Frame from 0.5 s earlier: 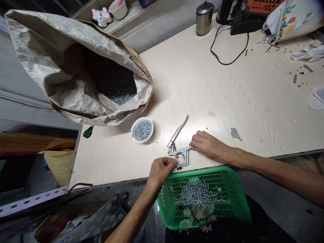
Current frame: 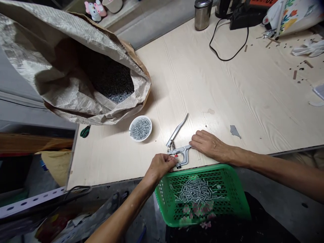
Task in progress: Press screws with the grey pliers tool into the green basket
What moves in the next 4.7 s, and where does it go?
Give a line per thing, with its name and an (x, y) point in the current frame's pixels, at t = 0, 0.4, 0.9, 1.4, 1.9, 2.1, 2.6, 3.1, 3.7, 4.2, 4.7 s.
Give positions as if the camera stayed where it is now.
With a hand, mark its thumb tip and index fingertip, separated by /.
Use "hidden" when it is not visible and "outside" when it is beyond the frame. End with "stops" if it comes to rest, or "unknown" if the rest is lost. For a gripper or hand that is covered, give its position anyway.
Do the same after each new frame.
grey metal press pliers: (180, 144) (181, 145) (180, 146) (184, 144) (182, 143) (181, 143) (179, 145) (180, 133) stops
left hand: (181, 159)/(176, 166) (181, 161)/(174, 168) (181, 162)/(173, 172) (192, 148)/(188, 129) (193, 140)/(190, 142) (194, 140)/(192, 142) (162, 154)/(164, 152) (170, 162)/(174, 155) (127, 163)/(128, 162) (138, 160)/(143, 158) (140, 124)/(143, 124)
right hand: (193, 144)/(195, 148) (191, 153)/(185, 137) (194, 149)/(181, 133) (199, 148)/(191, 134) (193, 139)/(197, 139) (192, 140)/(197, 141) (190, 149)/(188, 145) (190, 135)/(188, 136) stops

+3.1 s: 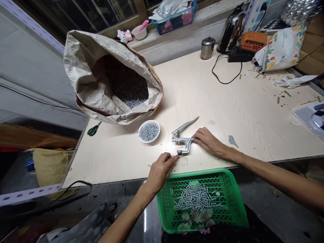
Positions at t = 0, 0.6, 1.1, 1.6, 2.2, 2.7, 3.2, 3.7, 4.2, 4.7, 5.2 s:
small silver screw: hidden hidden hidden hidden (163, 148) (172, 146) (179, 147) (179, 148) (179, 149) (179, 150) hidden
left hand: (175, 163)/(178, 157) (133, 162)/(132, 162) (147, 157)/(150, 156) (150, 127)/(151, 127) (158, 151)/(163, 150) (171, 147)/(171, 148) (180, 146)/(178, 149) (183, 147)/(179, 150) (184, 149)/(179, 151) (183, 149)/(179, 153) (191, 142)/(190, 127)
right hand: (194, 140)/(192, 141) (194, 140)/(193, 141) (194, 140)/(192, 140) (193, 139)/(191, 140) (194, 138)/(192, 140) (195, 139)/(192, 141) (195, 139)/(192, 141) (194, 138)/(194, 142) (192, 145)/(186, 127) (192, 140)/(182, 126) (197, 145)/(191, 129)

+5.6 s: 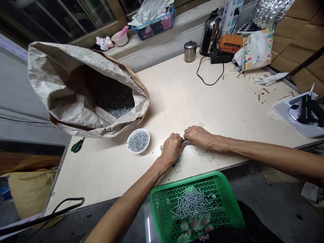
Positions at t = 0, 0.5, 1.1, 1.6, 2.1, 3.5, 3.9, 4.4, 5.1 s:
grey metal press pliers: (178, 145) (174, 148) (177, 135) (177, 136) (177, 136) (173, 143) (173, 148) (177, 149) (177, 150)
small silver screw: hidden hidden hidden hidden hidden (170, 155) (171, 162) stops
left hand: (185, 143)/(182, 146) (156, 158)/(158, 157) (168, 159)/(168, 157) (155, 163)/(158, 157) (134, 141)/(138, 144) (171, 154)/(170, 158) (176, 161)/(168, 168) (178, 164)/(171, 170) (173, 155)/(169, 158)
right hand: (186, 141)/(189, 143) (183, 149)/(183, 149) (187, 138)/(185, 139) (187, 139)/(185, 140) (186, 139)/(184, 140) (185, 144)/(183, 145) (183, 149)/(185, 148) (185, 157)/(173, 135) (189, 152)/(184, 141)

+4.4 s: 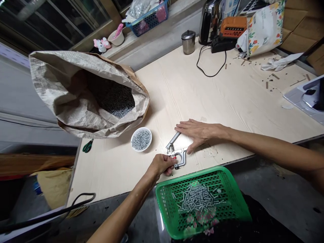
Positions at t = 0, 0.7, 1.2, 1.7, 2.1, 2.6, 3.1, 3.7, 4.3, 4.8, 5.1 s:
small silver screw: hidden hidden hidden hidden hidden hidden hidden hidden hidden (152, 145) (168, 155)
left hand: (181, 160)/(174, 166) (175, 151)/(172, 155) (190, 146)/(187, 138) (192, 143)/(187, 146) (175, 149)/(172, 139) (159, 161)/(161, 163) (169, 167)/(170, 162) (138, 150)/(140, 148) (135, 139)/(135, 140) (153, 146)/(152, 143) (169, 156)/(168, 156)
right hand: (188, 153)/(175, 131) (192, 148)/(186, 137) (192, 145)/(190, 137) (189, 141)/(193, 142) (190, 156)/(182, 141) (187, 146)/(189, 148) (186, 145)/(188, 145) (185, 145)/(188, 146) (185, 146)/(188, 146) (185, 146)/(185, 143) (185, 144)/(187, 145)

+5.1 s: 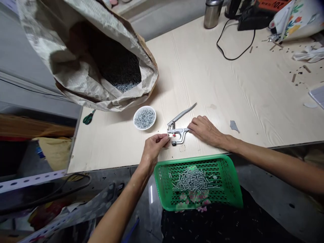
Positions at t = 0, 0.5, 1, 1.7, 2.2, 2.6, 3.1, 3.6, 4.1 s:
small silver screw: (170, 136) (172, 138) (172, 139) (173, 140) (173, 142) hidden hidden hidden hidden
left hand: (171, 137)/(169, 137) (174, 137)/(172, 139) (175, 138)/(172, 142) (178, 141)/(171, 145) (178, 142)/(170, 146) (178, 138)/(174, 137) (191, 128)/(189, 126) (197, 139)/(198, 133) (173, 137)/(171, 138)
right hand: (189, 129)/(190, 130) (190, 130)/(189, 133) (190, 129)/(190, 133) (189, 129)/(190, 133) (191, 135)/(183, 114) (191, 132)/(188, 121) (194, 125)/(194, 124) (193, 122)/(192, 121) (191, 111)/(190, 116)

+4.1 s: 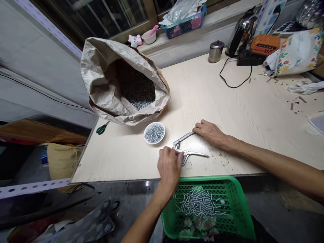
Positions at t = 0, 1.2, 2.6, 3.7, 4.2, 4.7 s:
grey metal press pliers: (186, 148) (185, 150) (186, 149) (187, 156) (186, 158) (186, 159)
small silver screw: hidden hidden (176, 160) (176, 167) stops
left hand: (182, 153)/(180, 155) (157, 133)/(161, 135) (176, 160)/(173, 165) (175, 168)/(173, 173) (174, 169)/(173, 174) (179, 170)/(174, 175)
right hand: (199, 130)/(198, 134) (202, 131)/(197, 135) (200, 129)/(197, 134) (195, 167)/(189, 143) (195, 164)/(187, 146) (195, 166)/(189, 150)

